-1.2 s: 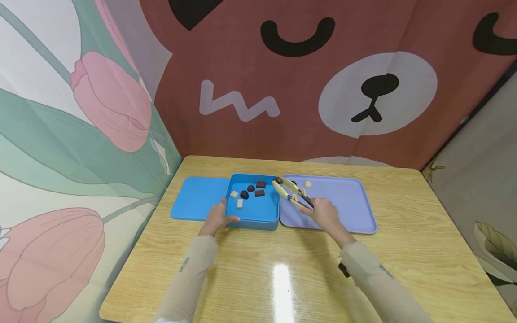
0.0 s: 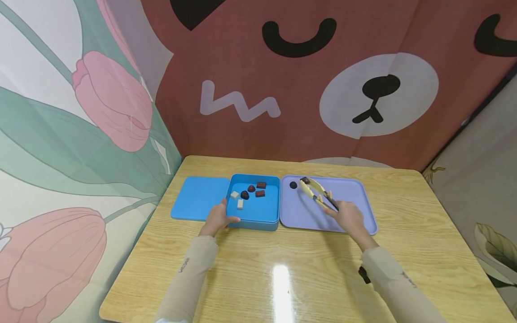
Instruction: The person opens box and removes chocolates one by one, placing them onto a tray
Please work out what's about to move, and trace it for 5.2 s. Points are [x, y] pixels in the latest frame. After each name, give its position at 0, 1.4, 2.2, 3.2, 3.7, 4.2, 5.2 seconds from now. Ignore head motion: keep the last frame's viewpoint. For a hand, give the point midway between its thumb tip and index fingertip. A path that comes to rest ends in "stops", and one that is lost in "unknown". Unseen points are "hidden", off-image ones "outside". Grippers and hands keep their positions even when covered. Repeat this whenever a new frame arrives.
yellow kitchen tongs: [321, 196] [334, 198] [335, 198] [334, 198] [335, 198] [336, 197] [323, 196]
dark square chocolate: [305, 180] [323, 185] stops
right hand: [331, 212] [347, 215] [348, 215] [348, 216] [348, 217] [348, 216] [334, 215]

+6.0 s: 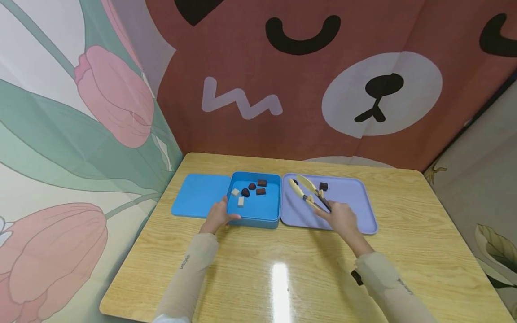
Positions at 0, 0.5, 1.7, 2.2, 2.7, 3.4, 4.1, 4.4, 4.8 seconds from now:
yellow kitchen tongs: [309, 193] [299, 194] [275, 196] [268, 196] [263, 196] stops
right hand: [322, 213] [312, 212] [287, 214] [281, 214] [278, 213] stops

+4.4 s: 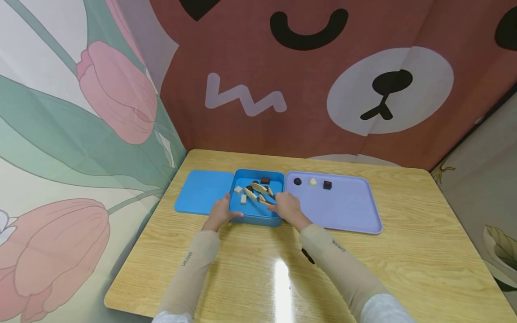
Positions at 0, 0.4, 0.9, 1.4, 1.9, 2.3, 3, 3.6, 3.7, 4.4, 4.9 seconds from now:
yellow kitchen tongs: [263, 195] [264, 194] [267, 194] [270, 195] [273, 196] [281, 197] [290, 198] [300, 197] [303, 197] [309, 198] [311, 201]
dark rounded chocolate: [250, 188] [250, 188] [252, 185] [254, 185] [256, 183] [263, 184] [272, 183] [283, 181] [286, 182] [294, 184] [296, 187]
right hand: [275, 210] [277, 211] [280, 211] [282, 212] [287, 214] [293, 216] [301, 213] [313, 215] [315, 215] [323, 215] [324, 217]

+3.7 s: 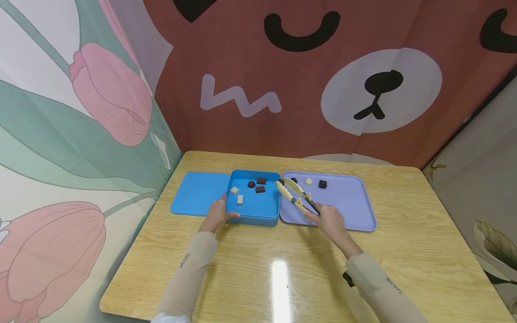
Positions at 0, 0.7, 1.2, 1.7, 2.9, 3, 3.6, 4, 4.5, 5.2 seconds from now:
yellow kitchen tongs: [299, 196] [305, 197] [307, 200] [307, 202] [308, 204] [308, 204] [308, 204] [308, 204] [308, 202] [303, 198]
dark rounded chocolate: [282, 182] [290, 184] [292, 186] [293, 189] stops
right hand: [311, 214] [319, 214] [320, 216] [321, 217] [321, 217] [321, 218] [321, 218] [321, 218] [321, 219] [316, 216]

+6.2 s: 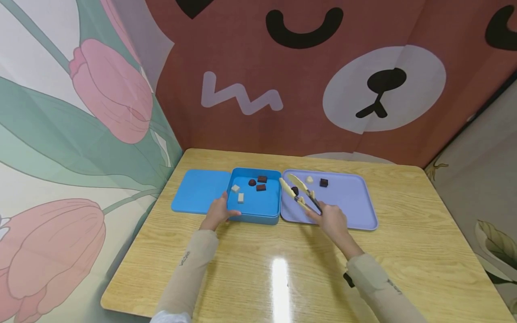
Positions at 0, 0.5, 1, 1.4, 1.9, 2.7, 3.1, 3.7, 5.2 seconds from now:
yellow kitchen tongs: [302, 195] [295, 197] [287, 197] [282, 198] [274, 198] [265, 204] [261, 204] [257, 204] [257, 202]
right hand: [313, 211] [307, 214] [299, 214] [294, 214] [289, 218] [280, 223] [276, 222] [271, 221] [269, 219]

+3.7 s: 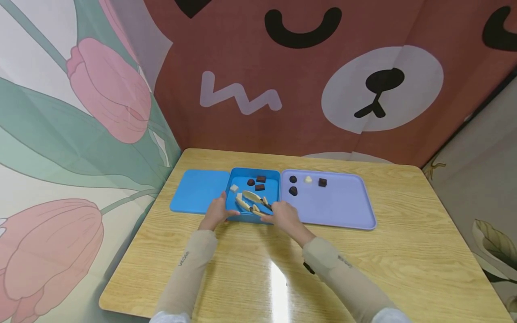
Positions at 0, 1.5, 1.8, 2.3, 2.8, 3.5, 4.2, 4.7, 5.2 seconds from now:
yellow kitchen tongs: [256, 204] [256, 202] [258, 200] [264, 199] [276, 197] [294, 194] [308, 196] [320, 199] [325, 202]
white rectangular chocolate: [239, 196] [241, 194] [242, 192] [247, 188] [257, 182] [275, 178] [289, 179] [301, 182] [307, 186]
right hand: [270, 221] [268, 219] [271, 218] [280, 217] [292, 216] [309, 214] [322, 217] [334, 220] [339, 222]

